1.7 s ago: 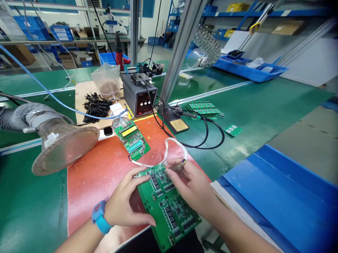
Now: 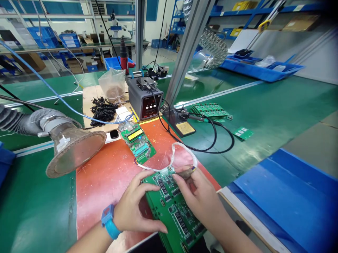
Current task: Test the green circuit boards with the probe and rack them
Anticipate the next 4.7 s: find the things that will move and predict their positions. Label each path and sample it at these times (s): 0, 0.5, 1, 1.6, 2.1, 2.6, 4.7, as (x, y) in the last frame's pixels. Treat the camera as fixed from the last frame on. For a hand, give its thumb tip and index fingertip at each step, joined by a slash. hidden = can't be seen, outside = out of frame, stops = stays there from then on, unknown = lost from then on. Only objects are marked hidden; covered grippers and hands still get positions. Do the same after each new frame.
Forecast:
test probe with white cable: (185, 173) (186, 174) (186, 174) (187, 175) (199, 176) (210, 207) hidden
left hand: (165, 235)/(160, 189) (165, 237)/(165, 203) (166, 236)/(163, 200) (165, 237)/(163, 199) (165, 243)/(163, 198) (165, 245)/(163, 197) unknown
right hand: (176, 175)/(175, 173) (177, 176)/(175, 173) (176, 176)/(175, 174) (177, 177)/(176, 174) (187, 180)/(185, 176) (200, 207)/(197, 204) unknown

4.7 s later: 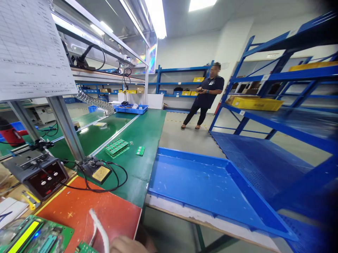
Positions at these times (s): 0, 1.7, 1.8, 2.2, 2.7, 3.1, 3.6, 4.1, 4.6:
test probe with white cable: hidden hidden outside (110, 231) (84, 249) outside outside outside outside

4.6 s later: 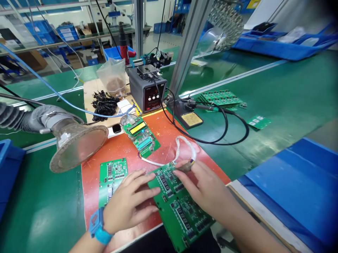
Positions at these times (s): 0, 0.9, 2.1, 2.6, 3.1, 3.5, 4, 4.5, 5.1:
test probe with white cable: (185, 167) (186, 168) (191, 172) (194, 172) (190, 169) (190, 171) stops
left hand: (152, 207)/(160, 191) (151, 205)/(160, 192) (154, 208)/(161, 192) (155, 212)/(161, 192) (154, 210)/(161, 192) (154, 207)/(160, 191) (150, 200)/(161, 191) (157, 198)/(144, 180) (158, 197)/(138, 173)

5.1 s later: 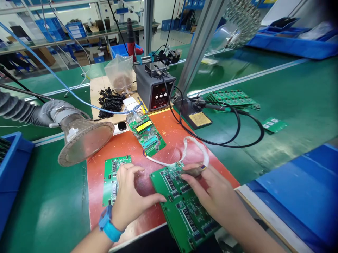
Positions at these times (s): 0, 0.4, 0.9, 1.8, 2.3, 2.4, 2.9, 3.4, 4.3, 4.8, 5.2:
test probe with white cable: (194, 171) (196, 171) (195, 171) (195, 170) (195, 170) (195, 170) (195, 169) (228, 201) (224, 209) (224, 208) (226, 210)
left hand: (162, 195)/(143, 170) (162, 194)/(145, 170) (163, 196)/(146, 172) (164, 196)/(146, 171) (163, 195)/(146, 172) (163, 195)/(146, 172) (162, 193)/(146, 172) (155, 183)/(146, 170) (160, 188)/(152, 171) (164, 189)/(152, 173) (165, 190)/(152, 173)
right hand: (186, 174)/(185, 171) (186, 172)/(185, 170) (185, 173)/(184, 171) (185, 172)/(183, 170) (185, 172)/(183, 169) (185, 172)/(183, 169) (186, 171)/(184, 169) (212, 199)/(209, 193) (211, 209)/(209, 203) stops

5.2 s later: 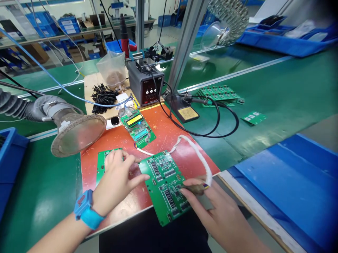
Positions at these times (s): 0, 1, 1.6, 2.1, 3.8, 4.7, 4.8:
test probe with white cable: (196, 189) (197, 190) (198, 188) (176, 155) (173, 160) stops
green circuit board with digit displays: (166, 186) (166, 186) (165, 187) (111, 179) hidden (108, 171) (108, 171)
left hand: (148, 177)/(139, 163) (147, 177)/(139, 163) (148, 175)/(140, 165) (94, 165)/(94, 163) unknown
right hand: (186, 190)/(185, 185) (188, 190)/(186, 185) (190, 187)/(187, 182) (168, 158)/(167, 157) (166, 162)/(166, 162) stops

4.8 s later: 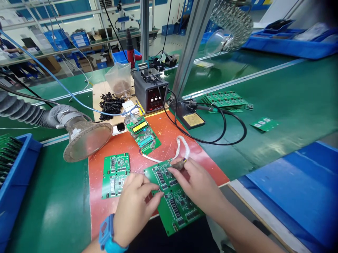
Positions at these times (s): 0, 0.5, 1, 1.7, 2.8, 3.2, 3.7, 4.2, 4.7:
test probe with white cable: (179, 165) (180, 165) (203, 195) (200, 198) (199, 198) (199, 197) (199, 198) (212, 183) (179, 161)
green circuit board with digit displays: (172, 195) (172, 195) (172, 195) (171, 195) (170, 193) (170, 193) (170, 193) (168, 192) (116, 177)
left hand: (161, 192)/(161, 188) (161, 194)/(162, 190) (150, 176)/(148, 166) (150, 175)/(148, 169) (149, 175)/(147, 168) (149, 175)/(145, 170) (149, 174)/(145, 172) (144, 174)/(142, 172) (106, 157)/(106, 155)
right hand: (171, 167)/(172, 168) (172, 168)/(172, 167) (195, 199)/(192, 193) (189, 199)/(188, 194) (190, 200)/(188, 194) (190, 200)/(188, 194) (189, 199)/(188, 193) (195, 184)/(193, 178) (172, 164)/(171, 163)

